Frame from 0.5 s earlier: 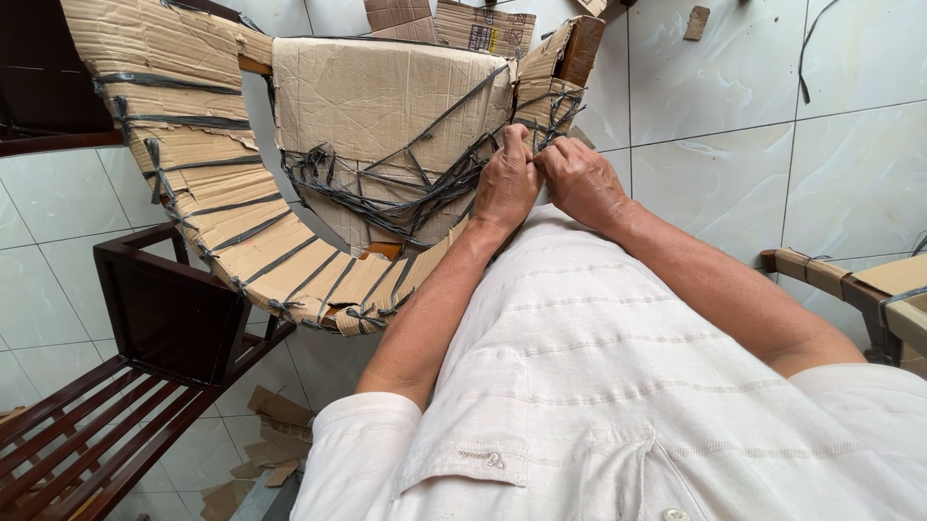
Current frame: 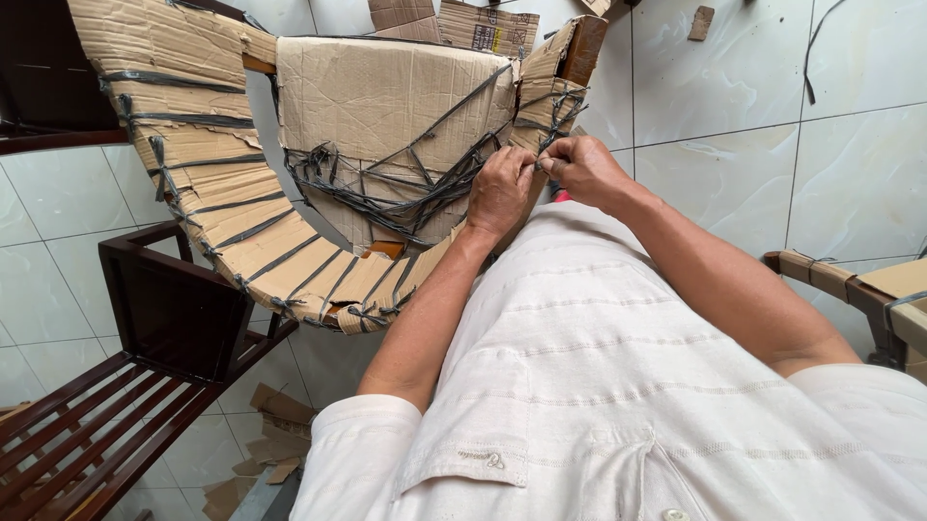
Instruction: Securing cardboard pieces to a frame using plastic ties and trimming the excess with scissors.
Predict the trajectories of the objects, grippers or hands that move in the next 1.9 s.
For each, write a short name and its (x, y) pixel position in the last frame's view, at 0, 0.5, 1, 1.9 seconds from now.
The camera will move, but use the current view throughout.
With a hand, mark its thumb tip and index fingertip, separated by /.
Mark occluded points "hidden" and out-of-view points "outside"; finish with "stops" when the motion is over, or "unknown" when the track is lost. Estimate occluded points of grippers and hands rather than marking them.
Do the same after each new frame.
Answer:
left hand: (531, 167)/(532, 163) (537, 176)/(535, 172) (532, 177)/(532, 180) (499, 242)/(495, 254)
right hand: (543, 165)/(543, 173) (541, 166)/(540, 171) (541, 166)/(540, 171) (584, 134)/(587, 126)

